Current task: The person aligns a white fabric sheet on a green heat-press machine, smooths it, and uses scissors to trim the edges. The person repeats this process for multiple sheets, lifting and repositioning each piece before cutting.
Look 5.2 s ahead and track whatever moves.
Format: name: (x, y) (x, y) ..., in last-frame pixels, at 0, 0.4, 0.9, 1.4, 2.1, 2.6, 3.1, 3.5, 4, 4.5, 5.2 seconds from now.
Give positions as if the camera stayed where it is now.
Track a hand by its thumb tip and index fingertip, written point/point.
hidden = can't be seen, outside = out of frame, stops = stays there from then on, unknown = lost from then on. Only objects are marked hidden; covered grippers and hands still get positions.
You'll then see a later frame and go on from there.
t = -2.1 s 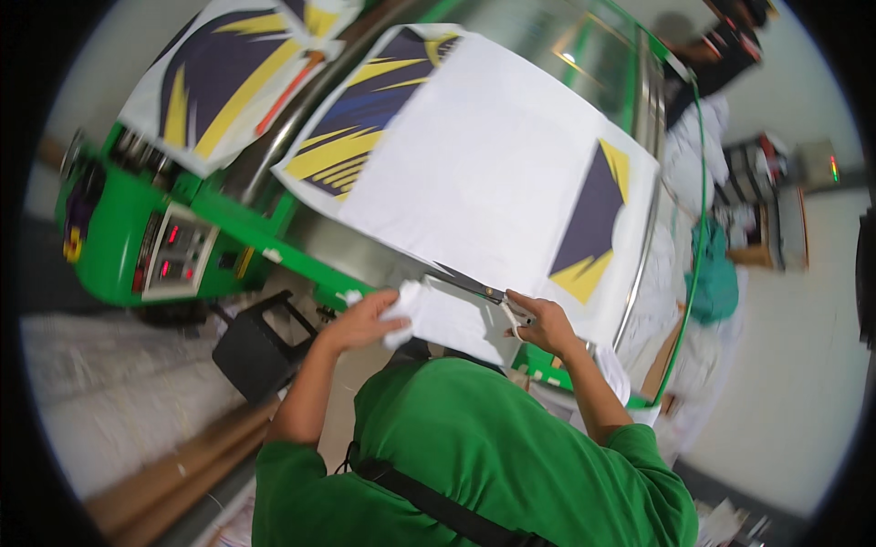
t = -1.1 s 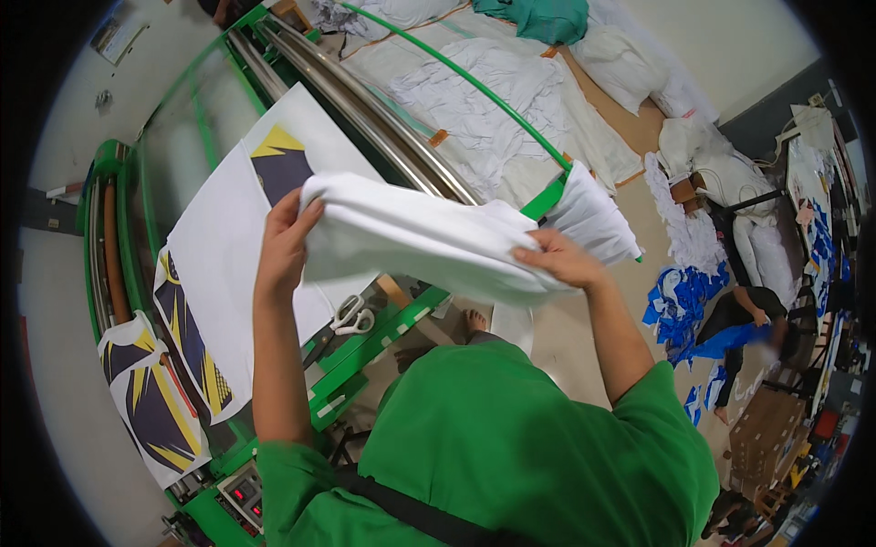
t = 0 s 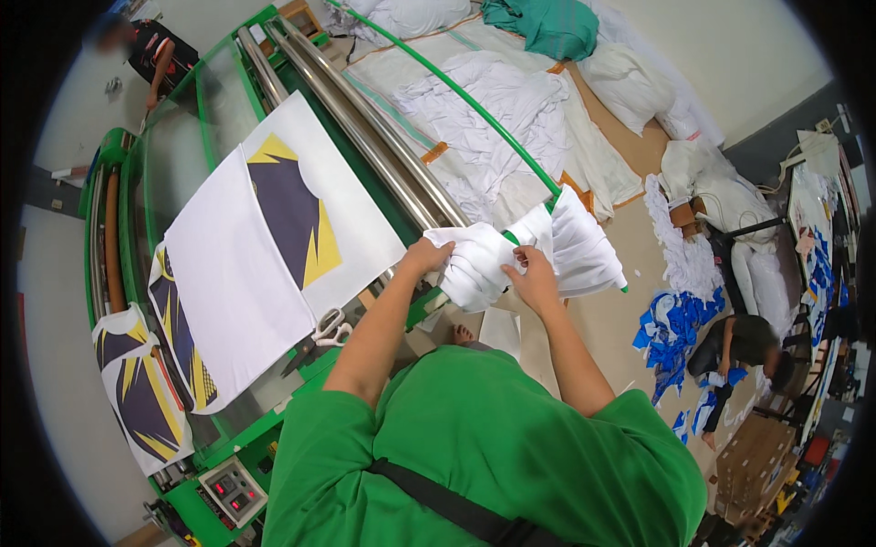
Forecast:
large white fabric sheet: (474, 265) (470, 246) (455, 243) (470, 45) (213, 277) (201, 357) (286, 371) (273, 374) (190, 379) (243, 358) (261, 353)
left hand: (453, 247)/(431, 248) (424, 206)/(430, 205) (375, 270)/(359, 255) (532, 300)/(506, 229) (174, 374)/(173, 356) (166, 419)/(165, 403) (242, 412)/(237, 400) (223, 394)/(219, 391) (136, 417)/(137, 420) (219, 463)/(217, 459) (205, 380)/(198, 373)
right hand: (504, 269)/(519, 252) (493, 275)/(516, 256) (577, 149)/(553, 137) outside outside (312, 180)/(319, 172) (400, 281)/(410, 257) (393, 276)/(397, 255) (347, 190)/(343, 173) (441, 265)/(427, 254) (356, 269)/(361, 250)

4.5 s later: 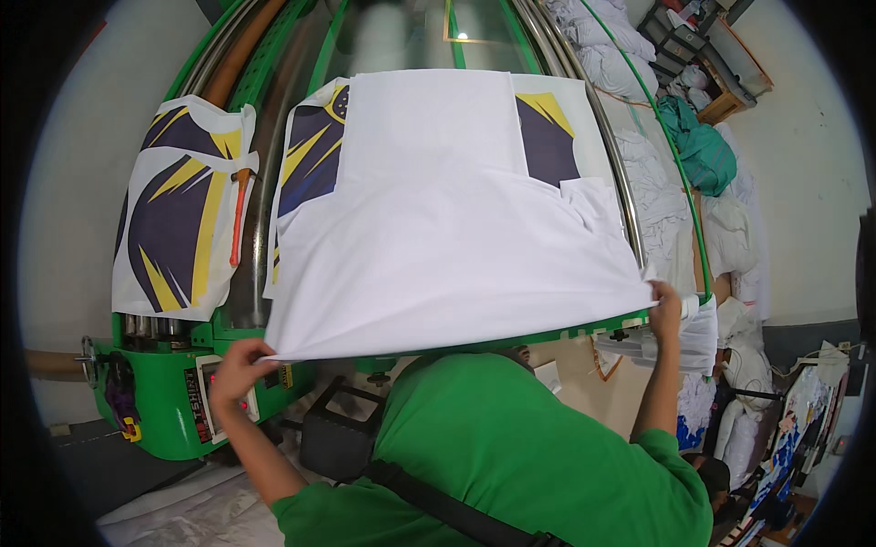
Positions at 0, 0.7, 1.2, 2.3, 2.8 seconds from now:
large white fabric sheet: (458, 267) (436, 270) (432, 265) (428, 277) (413, 273)
left hand: (276, 365)/(273, 358) (301, 250)/(295, 237) (290, 218)/(289, 216) (293, 252)/(296, 240) (292, 221)/(288, 216)
right hand: (655, 299)/(650, 286) (584, 259)/(591, 247) (546, 208)/(551, 197) (505, 279)/(506, 269) (500, 287)/(503, 278)

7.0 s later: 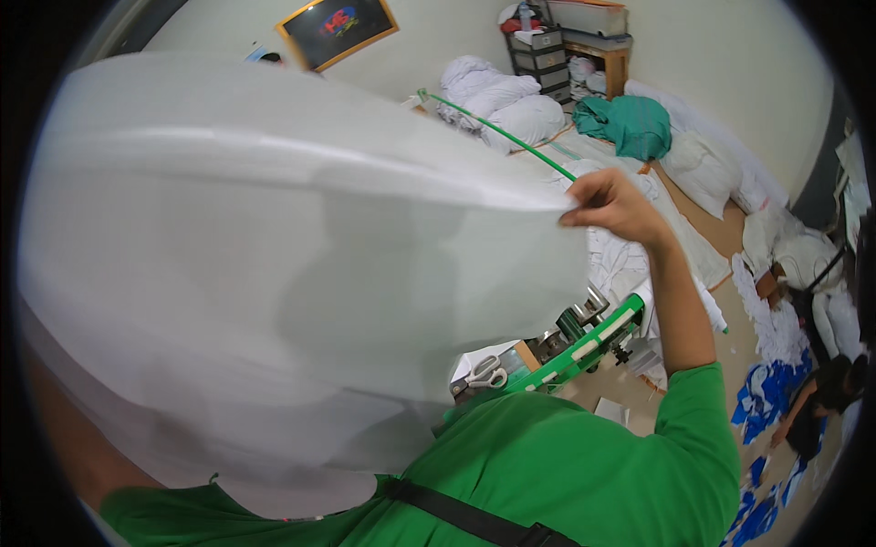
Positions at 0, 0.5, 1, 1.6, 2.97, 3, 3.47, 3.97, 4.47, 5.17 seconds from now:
large white fabric sheet: (287, 273) (329, 248) (300, 315) (405, 391) (403, 412) (399, 412) (241, 386) (245, 339) (255, 377) (365, 401)
right hand: (567, 224)/(563, 212) (630, 83)/(630, 51) (543, 113)/(548, 94) (422, 309)/(426, 319) (397, 318)/(398, 312) (393, 317)/(395, 312) (226, 173)/(226, 169) outside (217, 23)/(218, 26) (212, 112)/(207, 127)

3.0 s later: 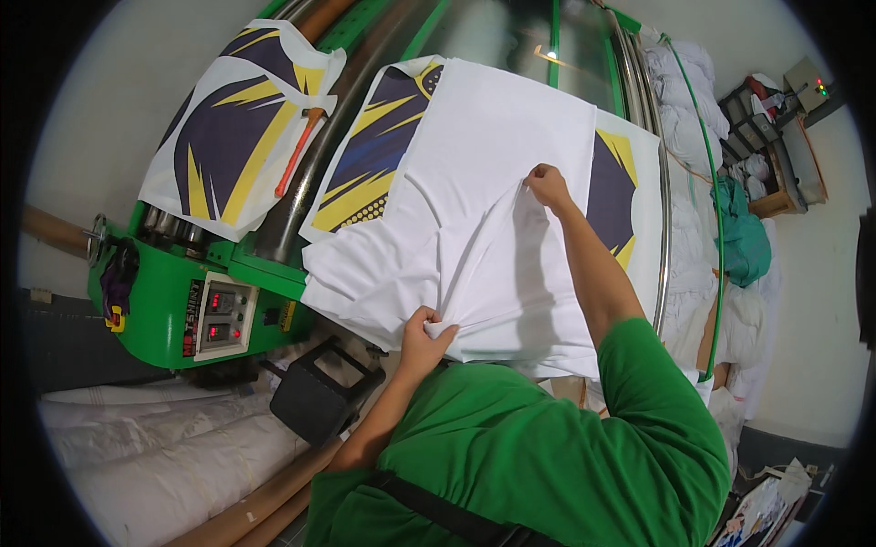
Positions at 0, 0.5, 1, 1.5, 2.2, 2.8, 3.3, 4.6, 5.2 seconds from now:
large white fabric sheet: (458, 280) (425, 163) (644, 163) (636, 278) (700, 428) (696, 331) (704, 358) (752, 438) (746, 505)
left hand: (449, 330)/(441, 322) (122, 155)/(115, 138) (137, 174)/(186, 73) (140, 507)/(110, 452) (597, 485)/(616, 463) (653, 400)/(661, 397) (628, 371)/(620, 368) unknown
right hand: (525, 182)/(529, 179) outside unknown

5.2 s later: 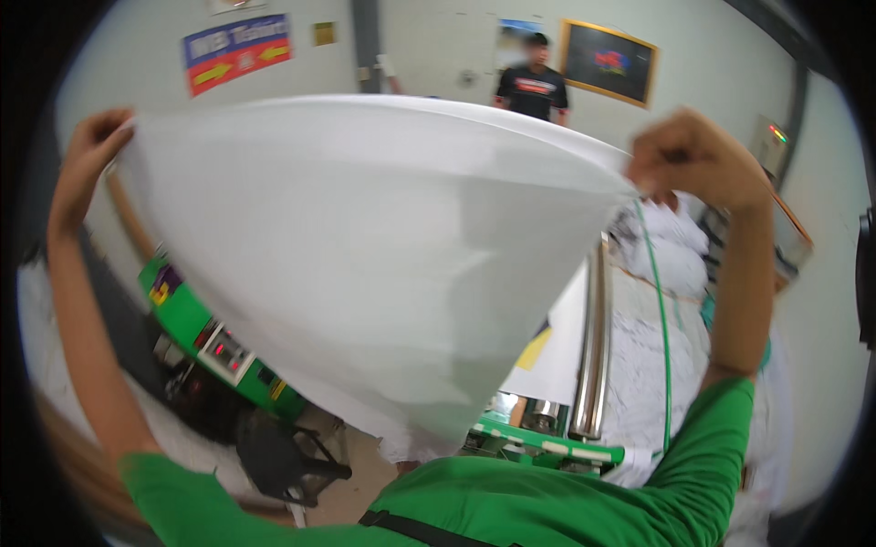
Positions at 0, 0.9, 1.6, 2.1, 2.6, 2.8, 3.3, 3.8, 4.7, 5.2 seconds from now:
large white fabric sheet: (390, 260) (437, 256) (428, 272) (449, 231) (463, 203) (474, 224) (451, 313) (454, 324) (439, 310) (443, 318)
left hand: (123, 131)/(121, 119) (235, 125)/(228, 118) (215, 146)/(218, 128) unknown
right hand: (640, 190)/(638, 185) (662, 119)/(666, 121) (578, 129)/(579, 142) unknown

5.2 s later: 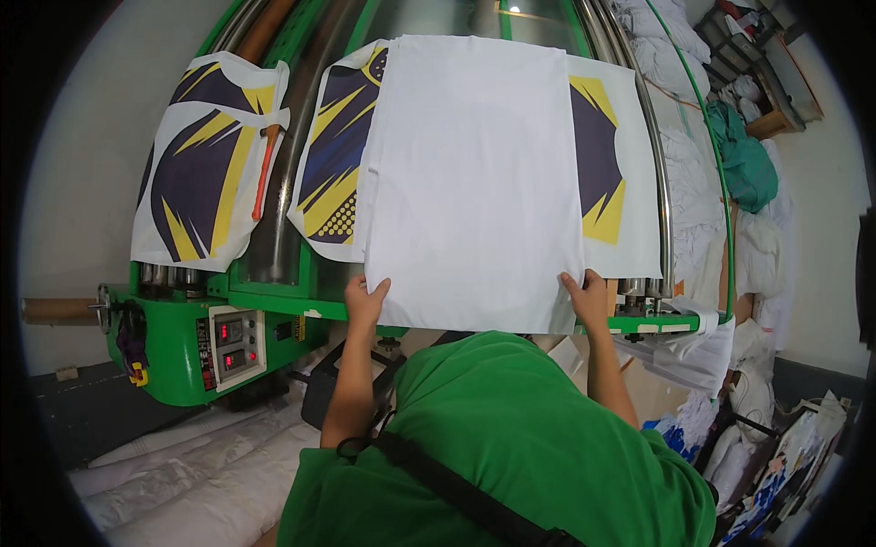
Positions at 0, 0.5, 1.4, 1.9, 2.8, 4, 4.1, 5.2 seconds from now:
white-handled scissors: hidden hidden (589, 300) (633, 296) (591, 275) (550, 266) (548, 266) (485, 260)
left hand: (387, 281)/(374, 277) (375, 283)/(356, 267) (492, 298)/(471, 254) (542, 311)/(519, 276) (569, 303)/(521, 285) (573, 300)/(526, 281) (574, 300)/(527, 282) (579, 308)/(534, 277)
right hand: (562, 277)/(572, 283) (572, 287)/(582, 282) (606, 316)/(594, 303) (653, 309)/(629, 296) (619, 289)/(596, 274) (571, 281)/(553, 261) (570, 281)/(551, 261) (502, 273)/(491, 257)

